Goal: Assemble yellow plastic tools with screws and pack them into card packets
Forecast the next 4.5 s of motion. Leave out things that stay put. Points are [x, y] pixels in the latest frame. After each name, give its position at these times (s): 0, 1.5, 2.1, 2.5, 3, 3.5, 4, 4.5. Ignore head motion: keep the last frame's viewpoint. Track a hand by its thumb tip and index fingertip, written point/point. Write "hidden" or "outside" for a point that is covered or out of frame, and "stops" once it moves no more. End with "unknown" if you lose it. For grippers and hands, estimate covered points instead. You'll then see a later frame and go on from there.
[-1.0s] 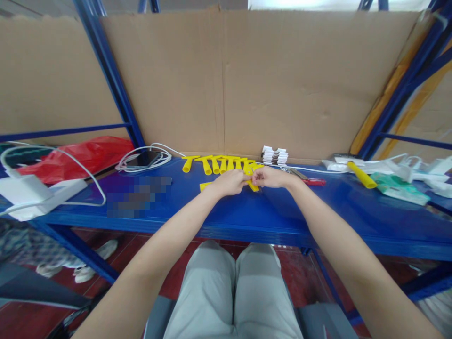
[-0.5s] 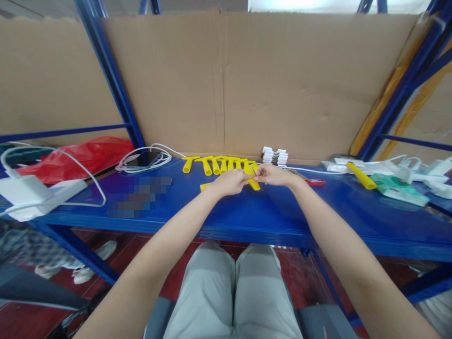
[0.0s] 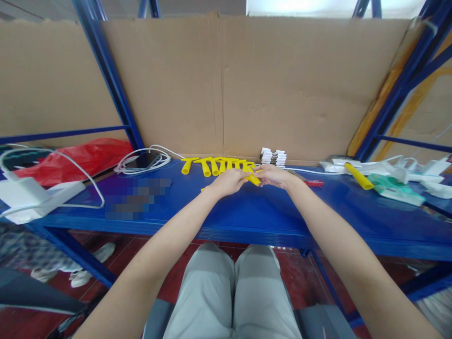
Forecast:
left hand: [246, 180]/[252, 178] [252, 185]/[262, 184] [253, 186]/[262, 187] [253, 186]/[261, 187] [250, 184]/[260, 185] stops
right hand: [250, 178]/[250, 175] [257, 166]/[258, 166] [254, 171]/[254, 171] [253, 171]/[253, 168] [256, 168]/[254, 168] [255, 173]/[250, 172] stops

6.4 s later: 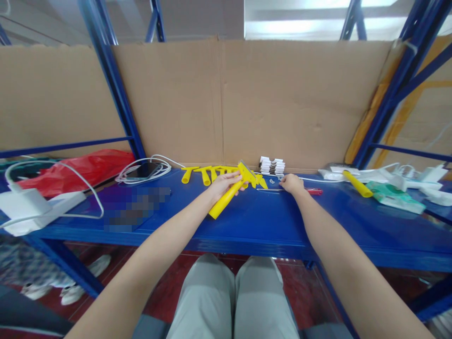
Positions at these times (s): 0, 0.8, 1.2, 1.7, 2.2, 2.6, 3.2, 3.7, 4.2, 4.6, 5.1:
right hand: [280, 183]/[280, 183] [276, 180]/[275, 182] [254, 171]/[256, 175] [254, 177]/[254, 180] [252, 178]/[254, 180] [249, 178]/[257, 174] [250, 179]/[255, 174] [250, 180]/[254, 174] [248, 180]/[254, 174] [250, 175]/[254, 177] [251, 178]/[252, 181]

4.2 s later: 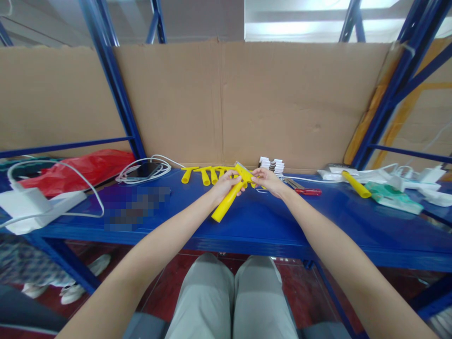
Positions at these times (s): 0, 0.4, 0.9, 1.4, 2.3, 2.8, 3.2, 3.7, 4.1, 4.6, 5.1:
yellow plastic scraper: [233, 192] [234, 192] [233, 193] [233, 193] [232, 192] [233, 192] [232, 192] [232, 192] [233, 193] [265, 186] [264, 187]
left hand: [243, 177]/[238, 174] [241, 175]/[237, 172] [239, 178]/[235, 174] [240, 178]/[236, 174] [238, 176]/[234, 172] [239, 175]/[234, 172] [239, 175]/[235, 172] [238, 176]/[234, 173] [240, 178]/[236, 174] [270, 176]/[273, 173] [269, 177]/[275, 174]
right hand: [248, 180]/[253, 174] [249, 175]/[253, 177] [251, 178]/[251, 181] [251, 178]/[253, 180] [245, 175]/[248, 174] [245, 174]/[250, 172] [247, 174]/[255, 172] [250, 175]/[251, 176] [251, 177]/[251, 178] [280, 177]/[281, 179] [279, 180]/[280, 182]

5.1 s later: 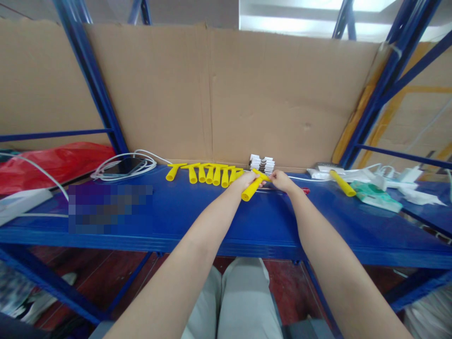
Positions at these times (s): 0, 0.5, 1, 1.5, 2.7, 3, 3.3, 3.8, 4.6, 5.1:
yellow plastic scraper: [254, 186] [236, 182] [225, 175] [231, 189] [230, 189] [231, 189] [230, 189] [230, 190] [222, 184] [220, 184]
left hand: [259, 176]/[265, 173] [250, 168]/[252, 165] [231, 176]/[234, 171] [236, 192]/[249, 190] [238, 191]/[249, 189] [237, 191]/[248, 189] [237, 191]/[247, 189] [238, 191]/[247, 189] [231, 183]/[241, 177] [231, 182]/[238, 176]
right hand: [270, 178]/[270, 181] [255, 169]/[256, 171] [250, 178]/[249, 179] [248, 194]/[242, 192] [248, 174]/[246, 172] [247, 175]/[246, 173] [247, 176]/[244, 174] [246, 176]/[244, 174] [236, 180]/[236, 182] [237, 178]/[238, 181]

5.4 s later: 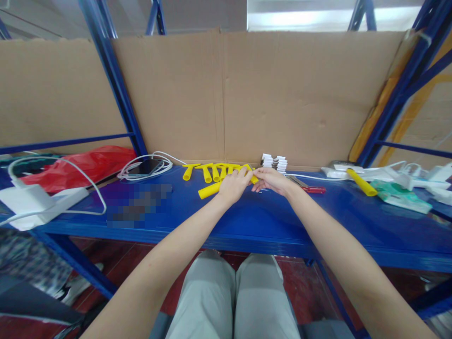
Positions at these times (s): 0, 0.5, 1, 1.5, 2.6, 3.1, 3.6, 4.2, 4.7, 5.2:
yellow plastic scraper: [232, 182] [224, 177] [230, 194] [233, 195] [232, 195] [233, 195] [233, 195] [229, 191] [227, 187] [226, 189]
left hand: [245, 179]/[250, 175] [230, 162]/[226, 155] [239, 182]/[241, 176] [245, 185]/[249, 178] [244, 186]/[249, 179] [244, 186]/[249, 180] [246, 183]/[249, 174] [240, 176]/[240, 170] [234, 173]/[234, 168] [233, 174]/[234, 168]
right hand: [250, 173]/[252, 176] [261, 194]/[259, 195] [265, 192]/[260, 192] [251, 181]/[255, 181] [251, 182]/[254, 184] [251, 182]/[254, 183] [248, 181]/[251, 181] [279, 159]/[280, 162] [298, 185]/[301, 183] [297, 187]/[299, 187]

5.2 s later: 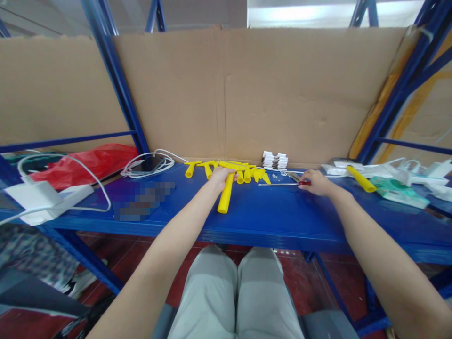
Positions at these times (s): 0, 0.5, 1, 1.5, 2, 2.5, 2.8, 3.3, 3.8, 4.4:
red-handled screwdriver: [304, 184] [296, 173] [292, 175] [292, 176] [291, 176] [291, 178] [291, 178] [288, 174] [286, 177] [285, 178]
right hand: [298, 184]/[299, 184] [291, 176]/[295, 175] [287, 179]/[291, 177] [287, 179]/[292, 178] [287, 179]/[292, 179] [287, 180]/[292, 180] [286, 181]/[291, 181] [285, 176]/[286, 176] [281, 180]/[283, 177] [283, 181]/[283, 179]

